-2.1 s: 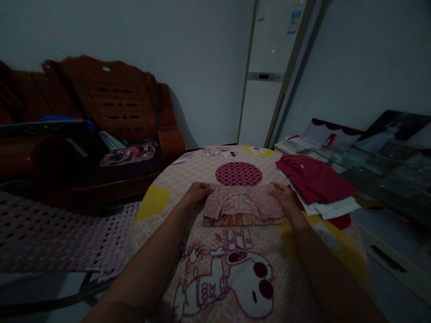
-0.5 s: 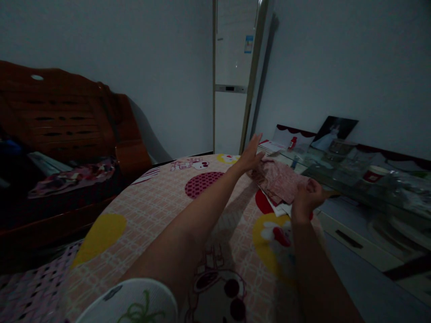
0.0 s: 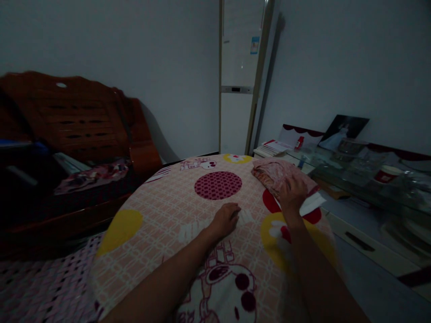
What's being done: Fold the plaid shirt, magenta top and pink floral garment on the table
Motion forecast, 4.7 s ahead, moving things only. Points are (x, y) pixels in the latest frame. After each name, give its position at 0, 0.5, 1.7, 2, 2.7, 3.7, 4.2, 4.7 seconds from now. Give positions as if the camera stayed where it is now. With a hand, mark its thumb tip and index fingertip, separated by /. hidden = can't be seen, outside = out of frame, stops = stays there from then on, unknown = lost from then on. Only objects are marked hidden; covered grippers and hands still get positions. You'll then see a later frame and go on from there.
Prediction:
pink floral garment: (281, 175) (282, 177) (230, 196) (204, 202) (200, 201) (166, 213) hidden hidden
magenta top: (286, 179) (286, 179) (286, 179) (284, 179) (253, 193) (211, 199) (217, 200) (166, 206)
left hand: (235, 218)/(240, 210) (237, 217)/(243, 210) (201, 178)/(206, 180) (172, 177)/(173, 168) (205, 198)/(208, 197) (166, 181)/(170, 180) (187, 195)/(183, 186) (153, 176)/(150, 165)
right hand: (286, 183)/(285, 178) (278, 186)/(281, 177) (273, 187)/(265, 180) (291, 189)/(285, 178) (258, 186)/(255, 183) (246, 195)/(243, 192) (239, 206)/(237, 195) (157, 245)/(152, 219)

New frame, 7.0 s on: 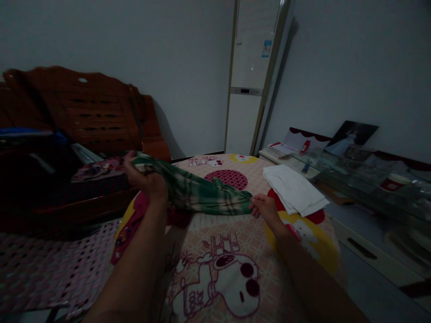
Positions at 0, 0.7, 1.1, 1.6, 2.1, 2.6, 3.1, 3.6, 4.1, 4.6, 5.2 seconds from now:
green plaid shirt: (194, 191) (205, 198) (172, 179) (163, 185) (163, 184) (177, 193) stops
white garment: (294, 188) (294, 188) (294, 188) (294, 188) (294, 186) (277, 178) (232, 205) (173, 166) (160, 172) (188, 173) (188, 173)
white garment: hidden hidden hidden hidden hidden (313, 196) (313, 196) (293, 187) (286, 183) (245, 197) (176, 181)
left hand: (150, 167)/(143, 154) (201, 196)/(203, 195) (149, 162)/(148, 157) (181, 182)/(177, 178) (186, 184)/(185, 179) (199, 178)/(201, 173) (231, 198)/(231, 195) (147, 169)/(139, 153) (188, 172)/(190, 166) (237, 199)/(241, 191) (132, 154)/(129, 145)
right hand: (250, 198)/(251, 202) (248, 203)/(248, 206) (247, 205)/(248, 207) (260, 197)/(258, 200) (288, 193)/(291, 189) (283, 176)/(280, 176) (257, 185)/(256, 187) (297, 194)/(297, 192) (281, 181)/(279, 180) (250, 198)/(249, 197) (256, 195)/(258, 201)

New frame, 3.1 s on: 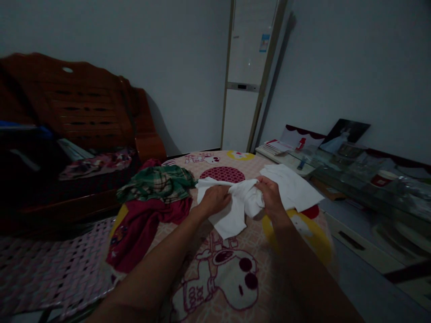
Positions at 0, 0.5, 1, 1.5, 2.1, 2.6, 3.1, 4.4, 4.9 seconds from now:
white garment: (230, 202) (170, 162) (157, 169) (189, 170) stops
white garment: (294, 186) (289, 184) (284, 180) (244, 193) (174, 178) (161, 182) (132, 185) (115, 207) (115, 207)
white shirt with black lettering: hidden hidden hidden (292, 187) (292, 187) (292, 187) (292, 187) (290, 186) (241, 202)
left hand: (229, 195)/(229, 192) (142, 165)/(133, 149) (185, 169)/(187, 163) (235, 195)/(239, 188) (126, 150)/(122, 141) (197, 189)/(198, 188) (152, 157)/(148, 148) (205, 181)/(207, 176) (237, 200)/(238, 193)
right hand: (255, 182)/(254, 184) (293, 190)/(293, 188) (278, 178)/(276, 177) (248, 195)/(247, 194) (254, 192)/(255, 197) (251, 199)/(253, 203) (249, 200)/(251, 205) (293, 192)/(291, 191) (260, 194)/(259, 194)

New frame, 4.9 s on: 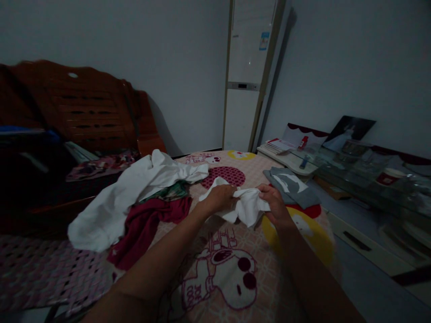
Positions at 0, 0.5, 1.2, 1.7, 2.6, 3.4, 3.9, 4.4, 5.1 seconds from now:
white shirt with black lettering: (239, 202) (195, 188) (143, 172) stops
gray and white shirt: (291, 187) (291, 187) (291, 187) (290, 186) (256, 184) (237, 202) (246, 191) (276, 197) (272, 199)
right hand: (258, 194)/(258, 194) (258, 191)/(254, 196) (254, 194)/(254, 200) (296, 200)/(294, 195) (310, 156)/(309, 150) (246, 197)/(250, 204) (279, 181)/(279, 185) (296, 187)/(293, 187) (258, 201)/(258, 201)

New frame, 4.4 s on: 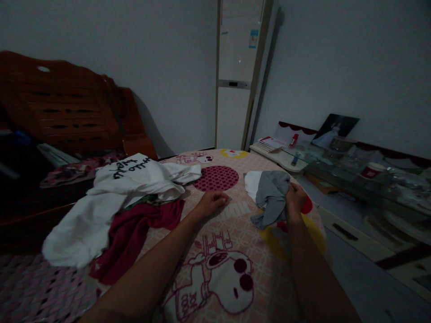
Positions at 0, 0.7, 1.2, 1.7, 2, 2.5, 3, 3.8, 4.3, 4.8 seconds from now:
gray and white shirt: (269, 195) (266, 197) (256, 200) (244, 203) (224, 206) (232, 208) (246, 208) (241, 207) (232, 207) (234, 207)
left hand: (226, 201)/(228, 201) (225, 202)/(228, 203) (230, 202)/(229, 188) (213, 180)/(213, 183) (191, 170)/(194, 171) (215, 187)/(217, 183) (229, 200)/(231, 202) (216, 184)/(217, 184) (184, 179)/(183, 182) (189, 183)/(186, 181)
right hand: (288, 183)/(285, 183) (252, 199)/(251, 199) unknown

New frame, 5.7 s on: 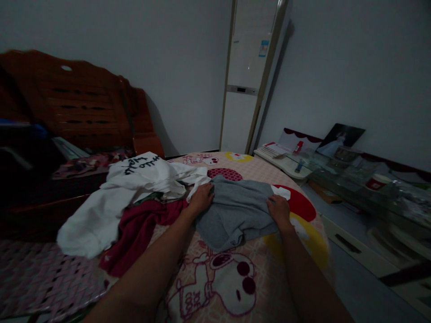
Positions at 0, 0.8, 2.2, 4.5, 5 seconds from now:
gray and white shirt: (237, 209) (235, 210) (233, 210) (236, 187) (237, 189)
left hand: (212, 195)/(215, 187) (199, 175)/(200, 176) (197, 168)/(196, 167) (211, 165)/(209, 150) (216, 194)/(218, 192)

